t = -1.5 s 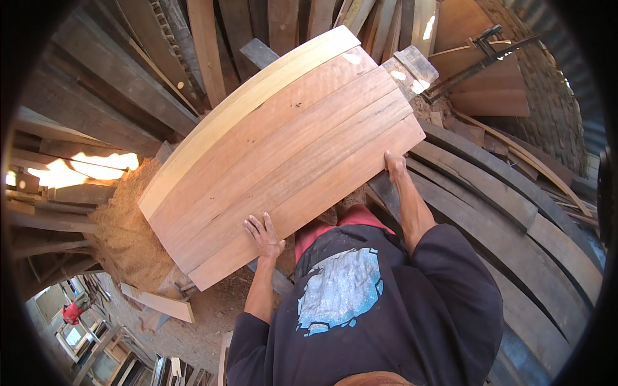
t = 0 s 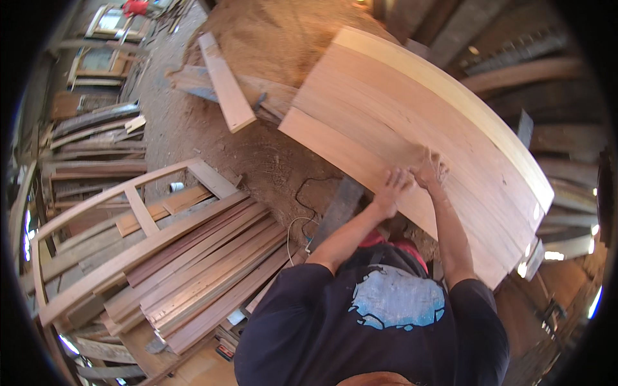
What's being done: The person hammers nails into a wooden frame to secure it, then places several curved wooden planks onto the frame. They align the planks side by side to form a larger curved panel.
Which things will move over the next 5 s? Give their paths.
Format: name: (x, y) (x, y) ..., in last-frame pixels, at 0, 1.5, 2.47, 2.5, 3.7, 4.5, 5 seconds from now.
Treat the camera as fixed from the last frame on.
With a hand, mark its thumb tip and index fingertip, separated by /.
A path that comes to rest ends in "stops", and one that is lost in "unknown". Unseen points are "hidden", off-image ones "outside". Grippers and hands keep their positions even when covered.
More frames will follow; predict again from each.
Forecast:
long pinkish-brown wooden plank: (225, 85) (260, 118) (301, 139) (302, 138) (326, 152) (332, 188) (361, 214)
left hand: (399, 201)/(412, 183) (294, 175)/(307, 171) (372, 230)/(374, 226) (370, 228)/(373, 226) (304, 134)/(312, 136) (366, 228)/(372, 225) (365, 235)/(365, 241)
right hand: (414, 169)/(432, 146) (389, 157)/(408, 144) (344, 174)/(331, 191) (343, 174)/(330, 191) (391, 210)/(402, 207) (389, 225)/(400, 230) (404, 233)/(411, 236)

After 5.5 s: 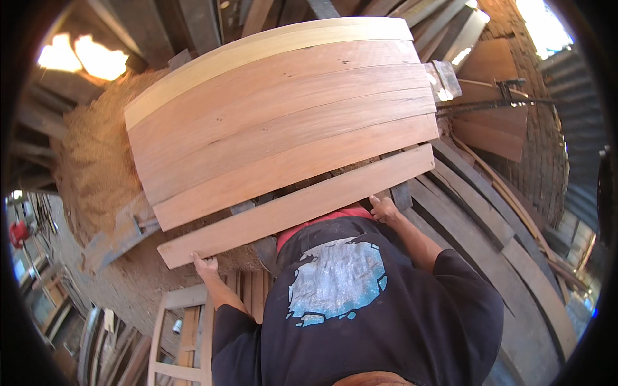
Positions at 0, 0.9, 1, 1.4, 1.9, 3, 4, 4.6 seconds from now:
long pinkish-brown wooden plank: (301, 206) (295, 200) (295, 197) (297, 197) (309, 200) (305, 223) stops
left hand: (190, 252)/(199, 249) (192, 238)/(188, 252) (181, 242)/(167, 256) (174, 226)/(171, 228) (200, 184)/(175, 186) (324, 136)/(312, 112) (327, 123)/(308, 105) (334, 124)/(313, 104)
right hand: (370, 198)/(372, 212) (381, 168)/(374, 170) (386, 165)/(377, 170) (389, 167)/(383, 170) (376, 166)/(373, 178) (424, 110)/(423, 114) (405, 53)/(415, 51) (402, 45)/(405, 39)

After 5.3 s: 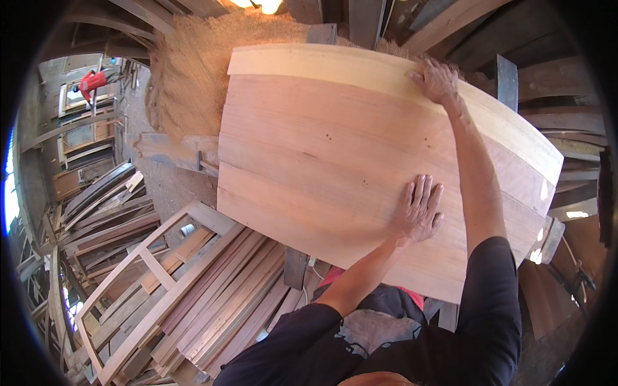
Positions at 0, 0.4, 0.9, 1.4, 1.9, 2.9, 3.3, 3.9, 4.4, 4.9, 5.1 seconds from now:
pale yellow wooden plank: (410, 77) (410, 80) (408, 87) (408, 87) (408, 87) (408, 87) (408, 87) (408, 87) (407, 89) (405, 83) (415, 85)
left hand: (440, 216)/(437, 185) (442, 222)/(442, 191) (375, 124)/(366, 97) (371, 125)/(366, 98) (369, 125)/(363, 98) (385, 156)/(377, 124) (371, 144)/(352, 115) (228, 82)/(230, 85) (234, 74)/(237, 76) (377, 59)/(375, 35) (420, 76)/(411, 67)
right hand: (411, 77)/(424, 62) (421, 84)/(433, 63) (444, 160)/(470, 156) (441, 162)/(467, 157) (437, 161)/(464, 156) (413, 153)/(439, 143) (410, 155)/(437, 143) (400, 157)/(428, 144) unknown

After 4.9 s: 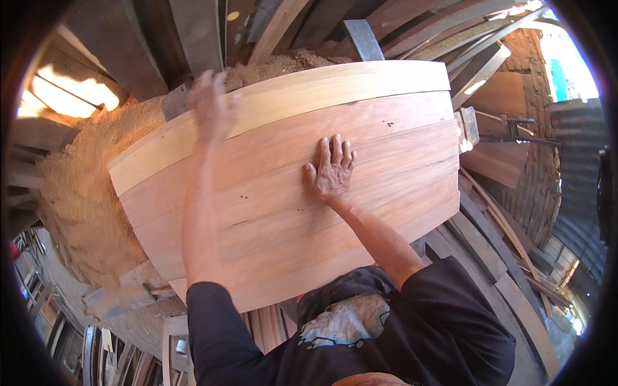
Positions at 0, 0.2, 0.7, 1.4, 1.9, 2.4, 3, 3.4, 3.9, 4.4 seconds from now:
pale yellow wooden plank: (272, 99) (281, 95) (279, 97) (265, 97) (281, 83) stops
left hand: (235, 94)/(222, 72) (281, 83)/(268, 80) (290, 98)/(269, 75) (295, 95)/(272, 74) (291, 132)/(274, 109) (271, 134)/(256, 112) (284, 153)/(256, 140) (298, 147)/(267, 135) (301, 208)/(299, 207) (287, 359)/(300, 358)
right hand: (308, 166)/(327, 140) (304, 167)/(322, 140) (307, 166)/(324, 139) (312, 161)/(329, 136) (309, 159)/(326, 134) (296, 164)/(315, 137) (352, 161)/(369, 137) (360, 156)/(374, 135) (368, 142)/(382, 123) (298, 352)/(321, 336)

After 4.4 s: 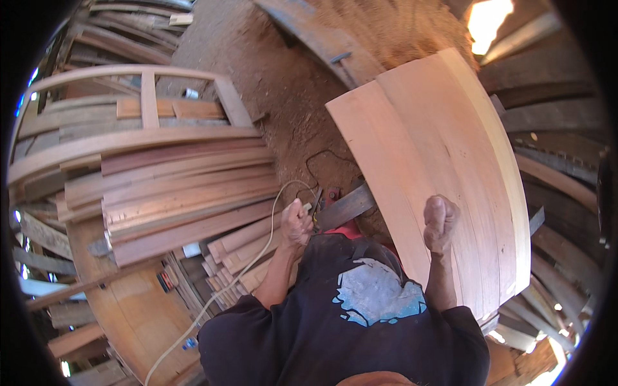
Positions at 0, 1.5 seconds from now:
left hand: (295, 199)/(298, 215) (318, 218)/(314, 220)
right hand: (439, 197)/(435, 220) (390, 155)/(405, 142)

